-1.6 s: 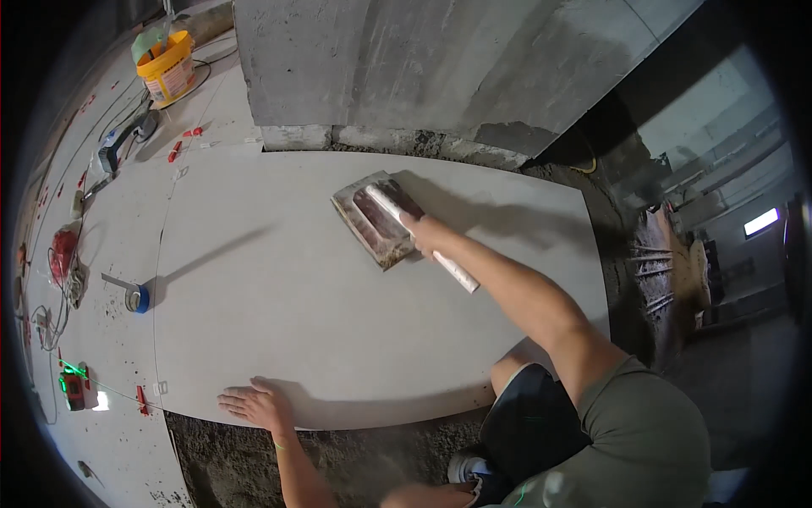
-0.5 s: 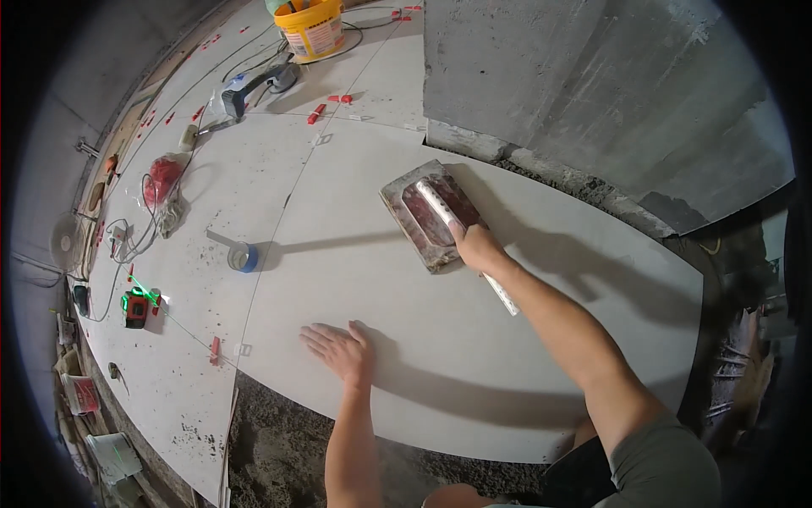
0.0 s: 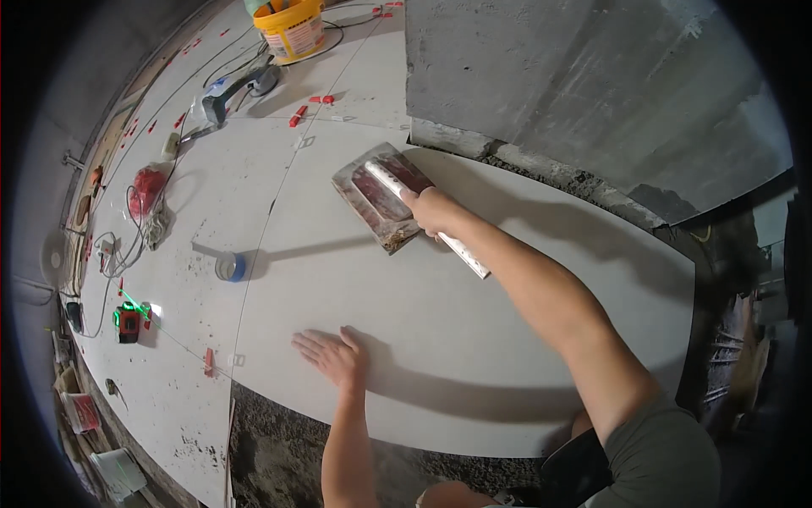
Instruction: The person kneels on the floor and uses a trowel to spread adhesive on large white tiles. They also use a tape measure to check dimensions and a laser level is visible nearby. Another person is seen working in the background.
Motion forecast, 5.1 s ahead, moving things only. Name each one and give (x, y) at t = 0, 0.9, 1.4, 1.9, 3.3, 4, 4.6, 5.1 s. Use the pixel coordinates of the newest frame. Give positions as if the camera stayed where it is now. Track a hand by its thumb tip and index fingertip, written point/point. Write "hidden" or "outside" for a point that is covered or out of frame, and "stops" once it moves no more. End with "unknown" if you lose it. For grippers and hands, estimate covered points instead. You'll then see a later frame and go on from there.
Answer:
rubber tile beater with white handle: (386, 197) (372, 204) (322, 220) (406, 234) (640, 358) (634, 382) (676, 363) (667, 352)
left hand: (340, 329)/(302, 332) (289, 281)/(256, 292) (283, 276)/(251, 289) (282, 275)/(250, 287) (456, 323)/(428, 302) (571, 399)/(569, 383) (575, 365)/(574, 342) (581, 407)/(574, 382)
right hand: (404, 198)/(422, 227) (389, 197)/(412, 223) (346, 211)/(372, 235) (457, 240)/(473, 266) (645, 377)/(632, 399) (631, 402)/(612, 421) (675, 377)/(655, 388) (672, 358)/(656, 374)

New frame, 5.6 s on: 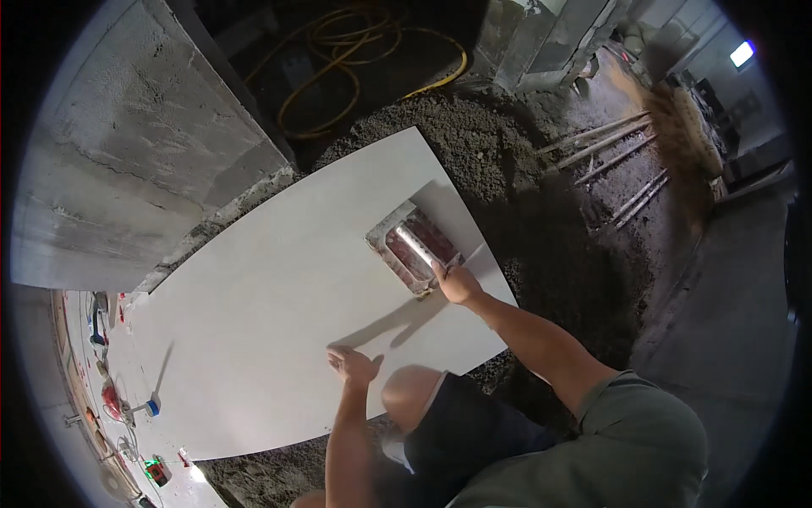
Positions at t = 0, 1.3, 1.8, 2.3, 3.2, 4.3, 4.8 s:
rubber tile beater with white handle: (414, 248) (403, 171) (398, 172) (397, 168) (416, 236) (385, 255) (408, 281)
left hand: (383, 357)/(336, 342) (360, 277)/(338, 276) (358, 276)/(342, 276) (372, 269)/(342, 266) (252, 409)/(239, 425) stops
right hand: (434, 268)/(447, 276) (424, 180)/(440, 183) (422, 175)/(435, 177) (419, 169)/(438, 175) (436, 238)/(463, 236) (419, 253)/(434, 264) (452, 299)/(455, 313)

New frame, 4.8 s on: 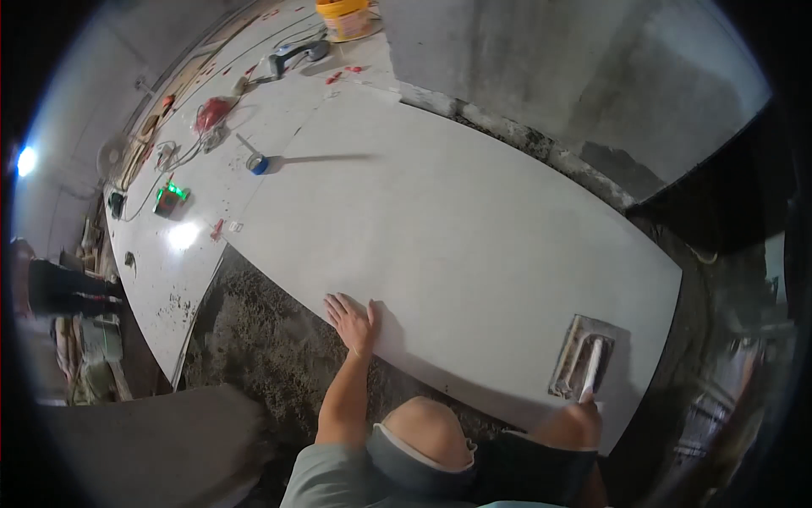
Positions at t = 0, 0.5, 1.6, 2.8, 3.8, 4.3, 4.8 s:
rubber tile beater with white handle: (585, 358) (621, 348) (581, 393) (639, 324) (663, 304) (665, 344) (650, 371)
left hand: (368, 303)/(335, 295) (474, 335)/(458, 304) (461, 323)/(446, 293) (503, 337)/(502, 300) (503, 338)/(505, 301) (502, 334)/(502, 299) (500, 331)/(499, 295)
right hand: (598, 398)/(583, 407) (615, 383)/(615, 401) (573, 419)/(551, 429) (650, 326)/(640, 331) (659, 323)/(649, 328) (644, 381)/(627, 387) (621, 421)/(599, 426)

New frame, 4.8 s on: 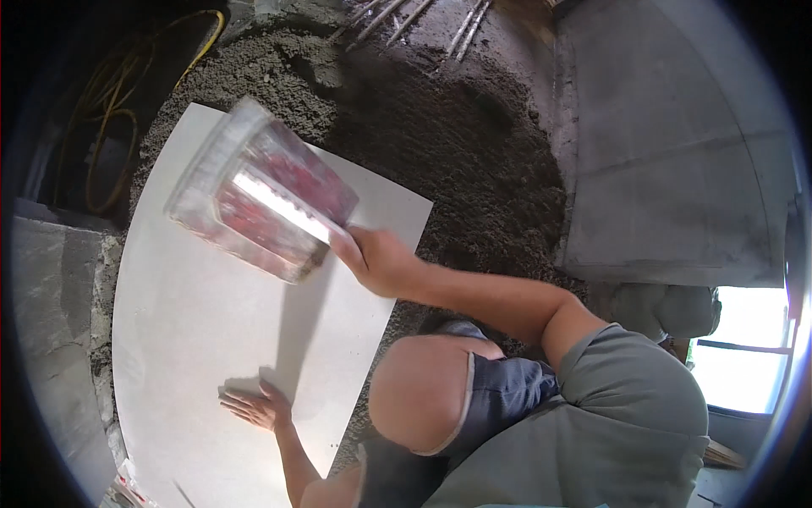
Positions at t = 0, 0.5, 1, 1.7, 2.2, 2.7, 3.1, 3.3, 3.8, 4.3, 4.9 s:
rubber tile beater with white handle: (264, 193) (244, 189) (305, 284) (239, 178) (222, 320) (231, 339) (209, 409) (168, 415) (207, 507) outside outside
left hand: (260, 380)/(225, 391) (259, 380)/(224, 391) (326, 365)/(280, 367) (275, 459)/(266, 477) (275, 464)/(272, 486) unknown
right hand: (339, 246)/(356, 260) (320, 236)/(339, 252) (341, 295)/(370, 294) (292, 214)/(319, 223) (244, 300)/(272, 289) (249, 327)/(272, 308) (206, 392)/(228, 381) (195, 405)/(221, 394) (205, 497)/(220, 482) outside/(207, 495) outside/(224, 502)

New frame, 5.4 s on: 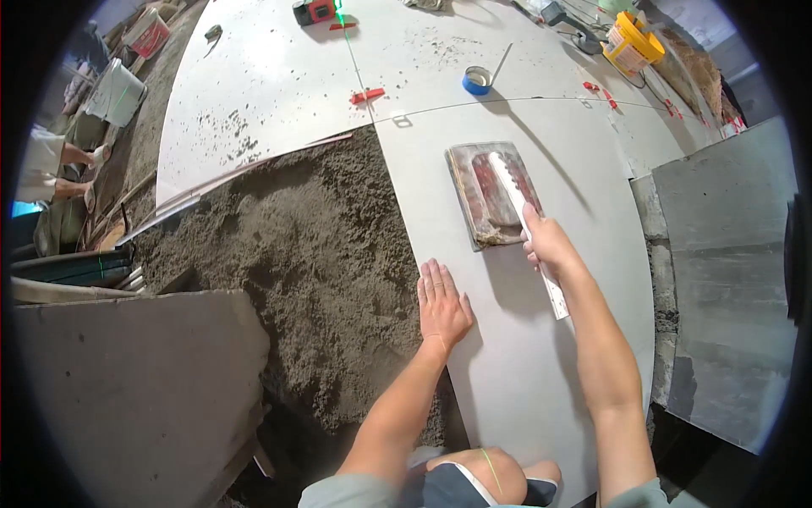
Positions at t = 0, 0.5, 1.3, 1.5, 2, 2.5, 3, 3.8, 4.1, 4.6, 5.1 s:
rubber tile beater with white handle: (495, 194) (481, 200) (629, 288) (605, 248) (608, 218) (575, 184) (551, 189) stops
left hand: (463, 296)/(438, 267) (463, 283)/(437, 253) (469, 147)/(441, 117) (469, 144)/(440, 114) (466, 142)/(438, 113) (469, 142)/(440, 113) (452, 137)/(426, 109) (444, 149)/(427, 121) (437, 150)/(420, 120) (511, 134)/(507, 126) (519, 64)/(495, 51)
right hand: (529, 210)/(526, 242) (508, 223)/(507, 246) (622, 325)/(601, 348) (623, 278)/(605, 305) (620, 247)/(604, 272) (589, 220)/(573, 248) (562, 211)/(545, 240) (604, 218)/(625, 244) (605, 220)/(627, 244) (605, 225)/(630, 244) (605, 231)/(627, 250)

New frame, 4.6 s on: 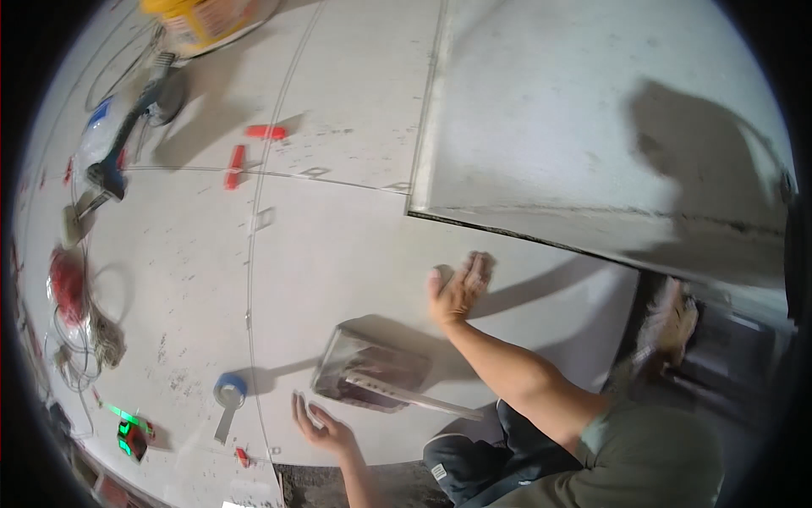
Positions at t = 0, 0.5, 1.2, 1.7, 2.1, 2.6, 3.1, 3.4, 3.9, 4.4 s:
L-shaped metal pry tool: hidden hidden hidden outside hidden (182, 129) (556, 276) (543, 246) stops
left hand: (308, 404)/(294, 394) (184, 258)/(164, 281) (193, 260)/(171, 283) (199, 263)/(173, 285) (200, 263)/(175, 285) (186, 255)/(162, 281) (192, 250)/(170, 247) (206, 266)/(179, 265) (213, 264)/(182, 272) (218, 264)/(185, 271)
right hand: (435, 271)/(476, 252) (441, 273)/(479, 256) outside outside unknown

